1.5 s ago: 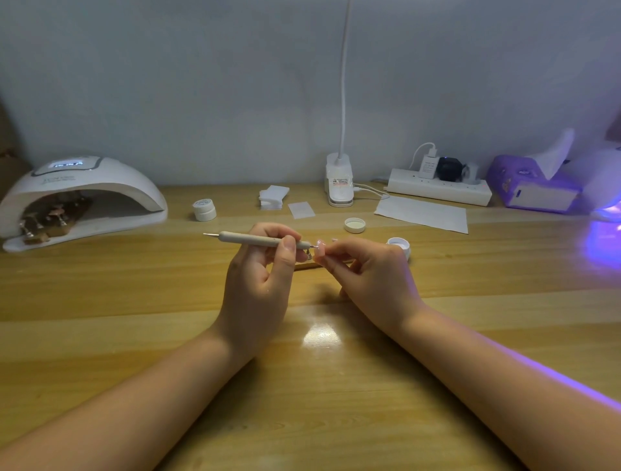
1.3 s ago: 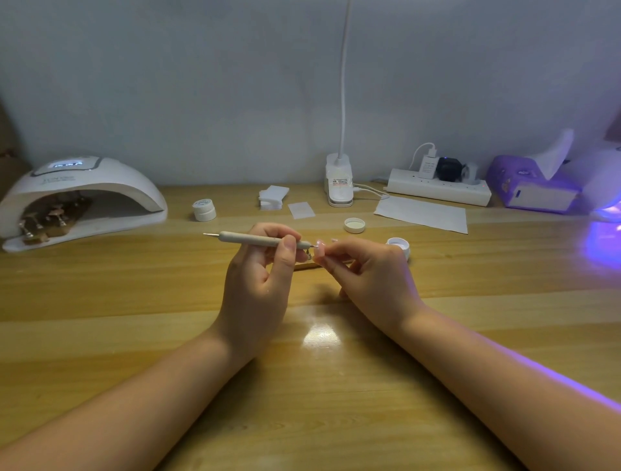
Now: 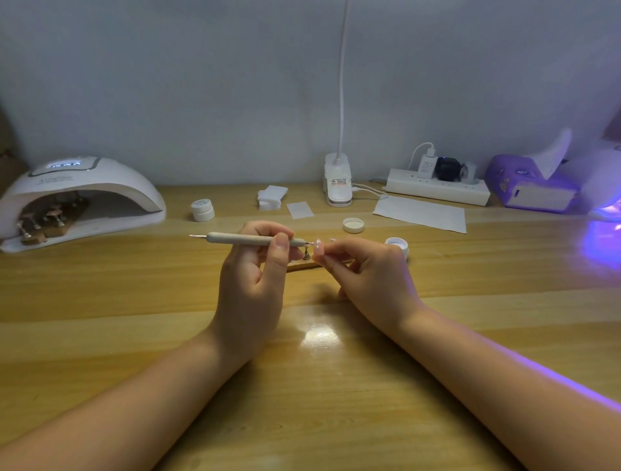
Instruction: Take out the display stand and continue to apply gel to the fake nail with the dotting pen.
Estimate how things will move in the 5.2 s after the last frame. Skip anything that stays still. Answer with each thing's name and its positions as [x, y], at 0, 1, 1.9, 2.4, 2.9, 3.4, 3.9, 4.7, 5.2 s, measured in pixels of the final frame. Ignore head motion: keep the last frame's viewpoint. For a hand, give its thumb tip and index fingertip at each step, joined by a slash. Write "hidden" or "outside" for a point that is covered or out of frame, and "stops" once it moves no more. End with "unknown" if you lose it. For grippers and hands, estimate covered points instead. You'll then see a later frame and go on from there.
white dotting pen: [251, 240] [260, 243] [254, 242] [260, 244] [259, 244] [260, 243] [257, 242] [260, 243] [268, 248]
wooden display stand base: [316, 264] [316, 264] [316, 264] [316, 264] [316, 264] [316, 264] [316, 264] [320, 265] [303, 278]
pink fake nail on metal holder: [318, 250] [318, 249] [319, 249] [319, 249] [319, 248] [320, 249] [326, 242] [320, 244] [305, 268]
left hand: [283, 234]/[293, 231] [292, 240]/[303, 241] [286, 236]/[297, 236] [292, 239]/[303, 240] [292, 240]/[303, 239] [291, 241]/[303, 241] [277, 229]/[290, 215] [273, 232]/[287, 220] [283, 235]/[297, 225]
right hand: [321, 253]/[316, 248] [321, 254]/[317, 247] [321, 255]/[317, 246] [321, 255]/[317, 246] [321, 256]/[317, 246] [321, 255]/[317, 245] [324, 246]/[319, 238] [319, 250]/[319, 243] [304, 273]/[308, 277]

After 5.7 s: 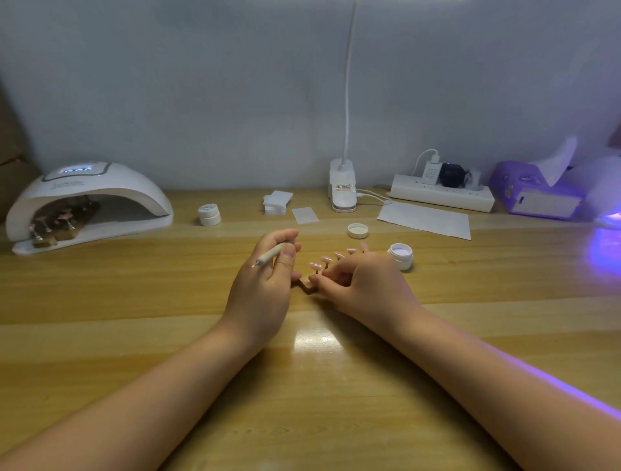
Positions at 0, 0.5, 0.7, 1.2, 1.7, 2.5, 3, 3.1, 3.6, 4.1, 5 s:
white dotting pen: [273, 253] [267, 250] [264, 249] [288, 254] [248, 224] [279, 230] [248, 216] [246, 216] [253, 216] [260, 224] [257, 237]
open white gel jar: [401, 256] [401, 256] [401, 256] [403, 254] [348, 247] [329, 264] [331, 257] [331, 257] [328, 253] [377, 212] [407, 249]
wooden display stand base: [309, 284] [322, 280] stops
left hand: [287, 241]/[300, 231] [284, 239]/[301, 229] [280, 238]/[299, 227] [306, 250]/[329, 259] [271, 219]/[292, 222] [301, 225]/[310, 231] [252, 204]/[284, 212] [252, 207]/[282, 209] [257, 200]/[286, 212] [266, 213]/[288, 214] [274, 227]/[282, 223]
right hand: [314, 275]/[317, 274] [380, 230]/[396, 201] [388, 259]/[400, 214] [392, 261]/[407, 216] [343, 271]/[353, 198] [319, 287]/[330, 203] [319, 280]/[336, 198] [317, 279]/[338, 194] [319, 274]/[342, 191] [366, 221]/[403, 167] [398, 255]/[422, 216]

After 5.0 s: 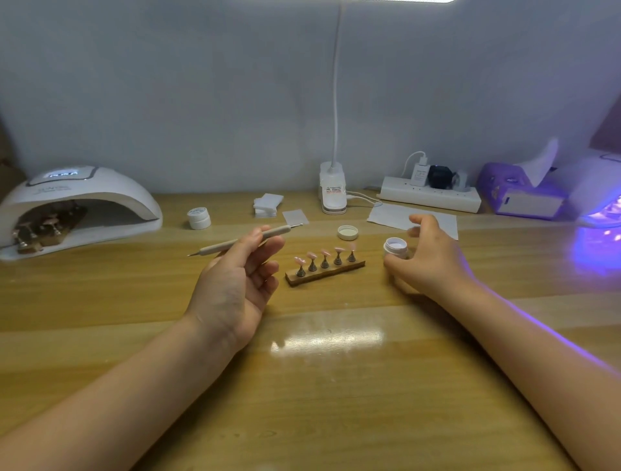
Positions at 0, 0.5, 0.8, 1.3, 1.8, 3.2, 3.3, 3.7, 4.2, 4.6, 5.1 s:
white dotting pen: [245, 240] [246, 243] [254, 243] [253, 245] [259, 247] [262, 265] [263, 265] [266, 263] [267, 263] [268, 263] [263, 261]
left hand: [262, 230]/[270, 226] [255, 228]/[267, 235] [263, 232]/[276, 235] [263, 234]/[277, 237] [266, 237]/[279, 244] [298, 252]/[304, 252] [296, 253]/[304, 253] [297, 254]/[304, 252] [297, 253]/[304, 252] [298, 253]/[304, 252] [294, 250]/[302, 248]
right hand: [387, 256]/[410, 217] [316, 266]/[320, 265] [312, 267]/[308, 263] [314, 263]/[317, 266] [317, 262]/[318, 268] [318, 272]/[312, 260] stops

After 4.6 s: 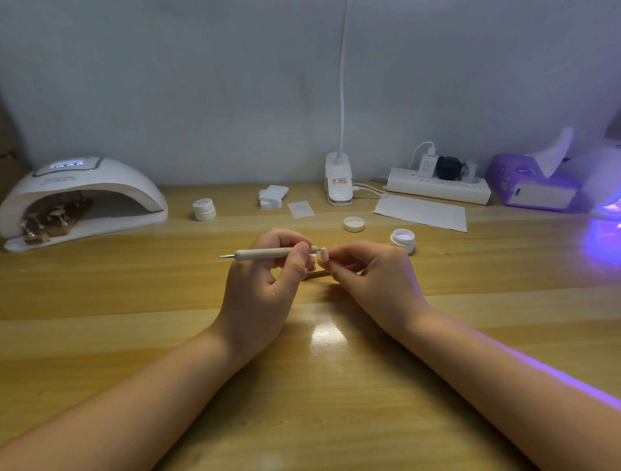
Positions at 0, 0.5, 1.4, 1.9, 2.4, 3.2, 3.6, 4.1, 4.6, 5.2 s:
white dotting pen: [274, 253] [269, 251] [270, 255] [271, 255] [258, 251] [268, 255] [269, 255] [267, 255] [260, 252] [268, 257]
left hand: [304, 243]/[311, 242] [300, 240]/[308, 237] [301, 246]/[310, 247] [301, 247]/[309, 246] [292, 239]/[302, 238] [301, 246]/[311, 247] [302, 246]/[311, 246] [301, 246]/[310, 247] [295, 240]/[304, 240] [303, 248]/[312, 247]

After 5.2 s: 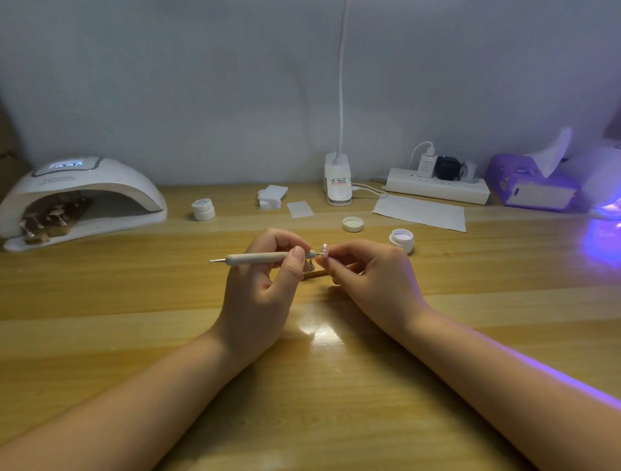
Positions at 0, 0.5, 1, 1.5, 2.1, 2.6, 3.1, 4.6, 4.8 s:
white dotting pen: [267, 257] [268, 257] [268, 256] [268, 257] [264, 255] [269, 255] [269, 257] [258, 247] [257, 246]
left hand: [301, 248]/[310, 247] [301, 248]/[310, 248] [300, 247]/[310, 248] [302, 247]/[310, 248] [297, 244]/[307, 243] [299, 245]/[309, 245] [302, 248]/[311, 249] [287, 232]/[294, 225] [286, 234]/[295, 225]

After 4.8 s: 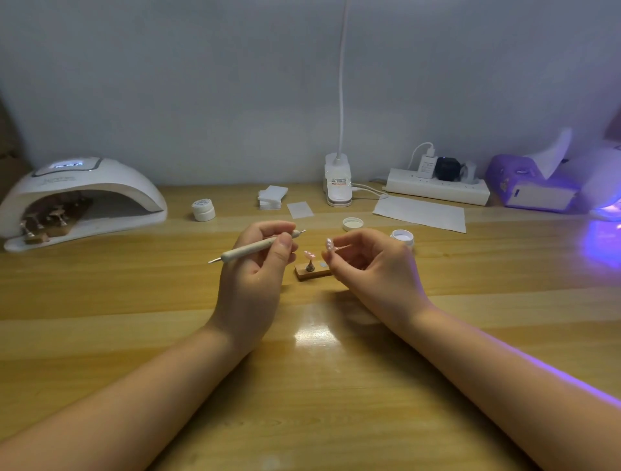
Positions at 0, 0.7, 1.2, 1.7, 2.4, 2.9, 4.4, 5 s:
white dotting pen: [257, 247] [256, 245] [251, 244] [252, 245] [252, 235] [267, 230] [254, 225] [245, 235]
open white gel jar: [403, 239] [403, 239] [399, 243] [397, 245] [351, 237] [325, 250] [318, 246] [394, 233]
pink fake nail on metal holder: [330, 247] [324, 257] stops
left hand: [286, 235]/[295, 225] [286, 233]/[296, 228] [280, 233]/[293, 228] [280, 234]/[292, 230] [296, 227]/[298, 225] [310, 227]/[309, 237] [259, 196]/[272, 226] [265, 220]/[275, 220]
right hand: [324, 254]/[326, 244] [319, 259]/[322, 255] [368, 222]/[374, 207] [391, 257]/[421, 197] [347, 257]/[367, 177] [322, 273]/[335, 180] [311, 267]/[341, 176] [386, 237]/[416, 197]

